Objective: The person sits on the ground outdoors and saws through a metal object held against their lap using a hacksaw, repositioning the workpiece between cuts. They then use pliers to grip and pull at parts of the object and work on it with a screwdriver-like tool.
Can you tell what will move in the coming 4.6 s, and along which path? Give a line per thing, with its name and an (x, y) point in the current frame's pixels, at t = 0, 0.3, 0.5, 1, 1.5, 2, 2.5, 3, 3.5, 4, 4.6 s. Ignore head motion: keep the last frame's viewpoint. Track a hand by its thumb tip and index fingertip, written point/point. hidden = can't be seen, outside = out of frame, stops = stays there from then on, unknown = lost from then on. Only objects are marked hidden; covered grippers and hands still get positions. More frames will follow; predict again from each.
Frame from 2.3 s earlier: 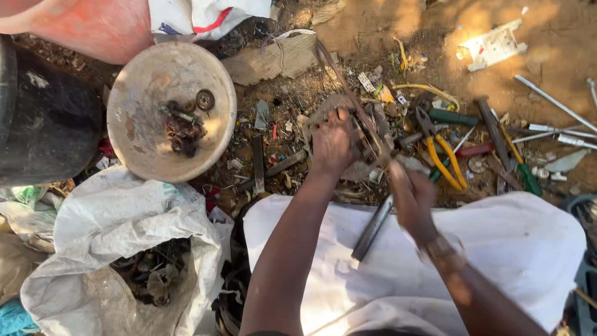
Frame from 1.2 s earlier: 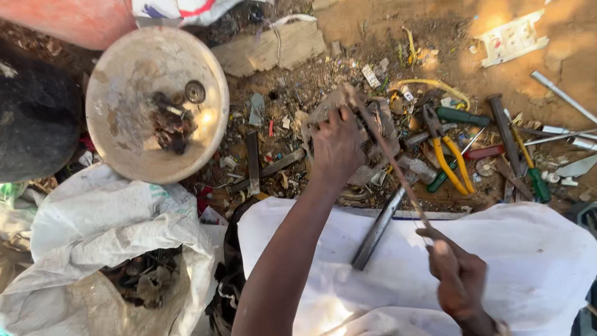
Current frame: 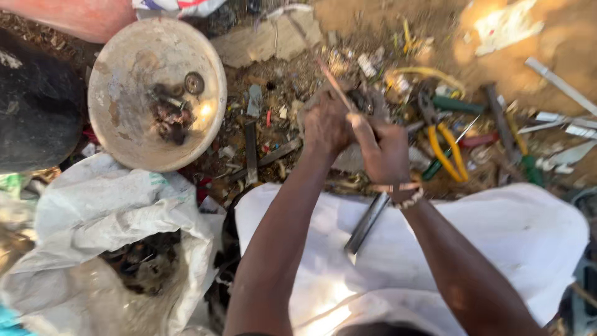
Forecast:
rusty hacksaw: (336, 84) (385, 141) (322, 47) (324, 55) (332, 66) (336, 77) (335, 69) (329, 63) (341, 74) (334, 77) (386, 131)
metal motor stator with wire windings: (353, 110) (359, 116) (352, 115) (352, 119) (355, 112) (353, 114) (354, 118) (355, 114) (355, 113) (356, 117) (360, 120)
left hand: (362, 139)/(333, 96) (347, 125)/(335, 88) (356, 130)/(340, 94) (359, 141)/(346, 104) (359, 134)/(334, 96) (361, 130)/(335, 94) (352, 129)/(340, 105) (356, 131)/(340, 94) (356, 118)/(336, 86) (355, 128)/(333, 95) (362, 134)/(340, 96)
right hand: (361, 124)/(362, 144) (431, 212)/(419, 224) (356, 98)/(353, 115) (368, 113)/(358, 127) (370, 123)/(362, 129) (370, 122)/(361, 124) (373, 115)/(374, 139) (375, 117)/(370, 132) (383, 133)/(378, 146) (385, 134)/(380, 147) (438, 195)/(425, 211)

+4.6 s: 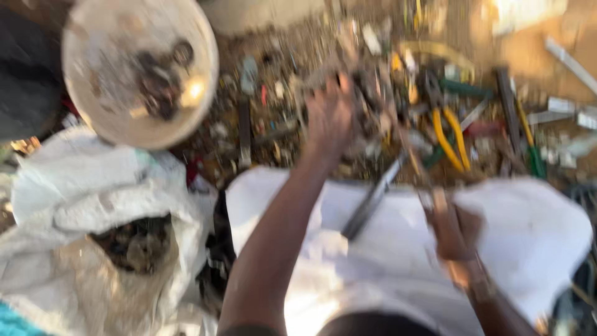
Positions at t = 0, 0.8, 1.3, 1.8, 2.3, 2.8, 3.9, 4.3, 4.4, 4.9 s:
rusty hacksaw: (390, 114) (344, 66) (335, 68) (343, 62) (360, 91) (365, 80) (387, 113) (383, 83) (382, 84) (381, 90)
metal motor stator with wire windings: (362, 101) (358, 97) (346, 97) (351, 97) (357, 94) (357, 96) (363, 97) (363, 88) (363, 87) (338, 100)
left hand: (363, 116)/(342, 74) (361, 123)/(338, 77) (318, 71)/(322, 84) (326, 72)/(321, 74) (333, 75)/(329, 78) (341, 81)/(332, 80) (349, 79)/(340, 71) (351, 63)/(342, 57) (357, 60)/(343, 58) (363, 114)/(340, 83)
right hand: (440, 184)/(425, 200) (389, 135)/(381, 138) (394, 142)/(381, 125) (396, 139)/(387, 122) (401, 171)/(397, 150) (403, 166)/(392, 163) (409, 166)/(396, 167) (409, 153)/(398, 157) (408, 156)/(396, 149) (414, 140)/(407, 130)

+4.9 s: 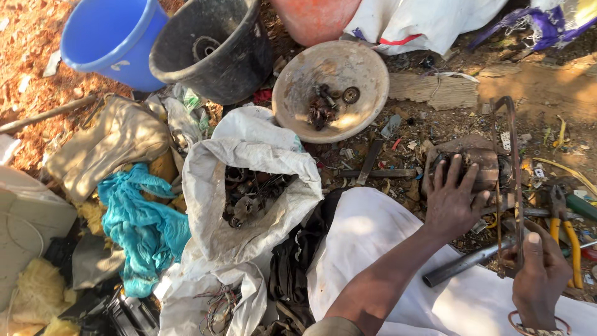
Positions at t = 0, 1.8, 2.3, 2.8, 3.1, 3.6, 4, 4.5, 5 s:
rusty hacksaw: (508, 182) (509, 189) (509, 189) (509, 189) (509, 189) (507, 169) (516, 167) (509, 183) (508, 182)

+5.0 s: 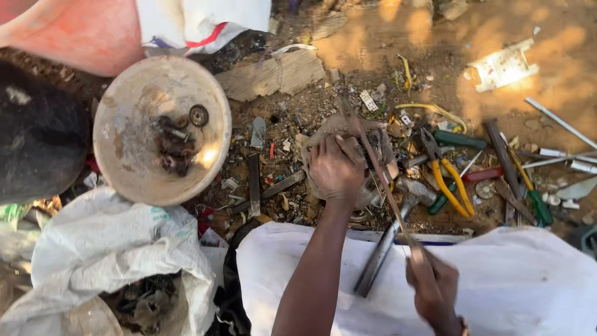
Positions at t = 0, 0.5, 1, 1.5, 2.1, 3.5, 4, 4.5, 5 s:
rusty hacksaw: (378, 170) (381, 165) (367, 131) (366, 119) (373, 132) (364, 124) (360, 113) (380, 160) (384, 157)
left hand: (341, 136)/(336, 138) (343, 138)/(336, 133) (347, 139)/(336, 134) (344, 132)/(335, 131) (351, 139)/(334, 129) (349, 145)/(337, 132) (352, 145)/(338, 132) (350, 147)/(338, 134) (344, 143)/(333, 129)
right hand: (413, 230)/(401, 235) (400, 222)/(392, 222) (399, 221)/(388, 230) (402, 208)/(394, 211) (405, 205)/(401, 226) (400, 207)/(389, 215) (399, 184)/(389, 203) (413, 222)/(402, 225) (426, 225)/(403, 227)

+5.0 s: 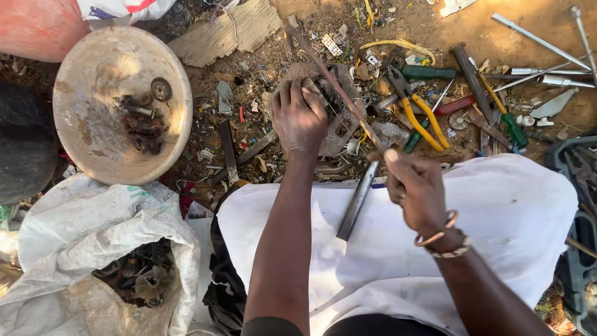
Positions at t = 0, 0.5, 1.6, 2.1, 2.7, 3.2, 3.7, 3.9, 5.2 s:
rusty hacksaw: (338, 91) (376, 88) (402, 74) stops
screwdriver with green handle and yellow shaft: (504, 112) (504, 112) (504, 112) (521, 89) (367, 157) (353, 162) (366, 152) (373, 151) (363, 147)
left hand: (308, 91)/(297, 79) (306, 93)/(296, 82) (294, 93)/(288, 84) (300, 85)/(292, 84) (308, 69)/(303, 94) (308, 75)/(304, 96) (302, 71)/(303, 98) (301, 68)/(304, 88) (301, 78)/(305, 111)
right hand: (391, 157)/(371, 164) (449, 111)/(409, 106) (450, 104)/(455, 97) (509, 94)/(523, 94) (378, 162)/(365, 152) (359, 166)/(349, 152) (376, 160)/(362, 147) (381, 151)/(364, 141) (373, 150)/(361, 144)

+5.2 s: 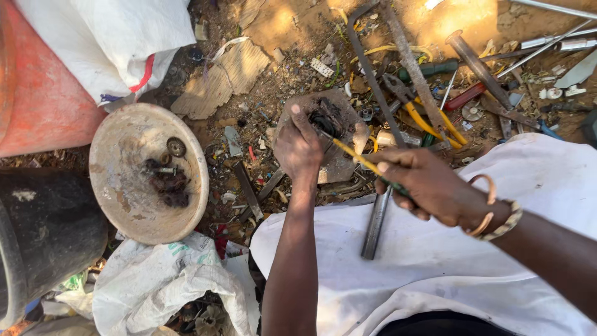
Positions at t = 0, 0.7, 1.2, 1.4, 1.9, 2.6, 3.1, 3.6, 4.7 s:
screwdriver with green handle and yellow shaft: (373, 168) (383, 159) (368, 168) (370, 168) (351, 175) (372, 155) (329, 164) (379, 162) (369, 176)
left hand: (297, 111)/(310, 137) (292, 110)/(307, 131) (291, 116)/(294, 118) (294, 117)/(293, 117) (290, 119)/(292, 124) (290, 119)/(288, 121) (292, 116)/(307, 137) (294, 113)/(309, 136) (299, 109)/(304, 123)
right hand: (384, 169)/(371, 161) (394, 161)/(383, 154) (376, 173)/(363, 159) (375, 177)/(362, 162) (358, 187)/(350, 166) (376, 166)/(364, 159) (333, 180)/(330, 155) (383, 170)/(367, 150) (380, 191)/(368, 167)

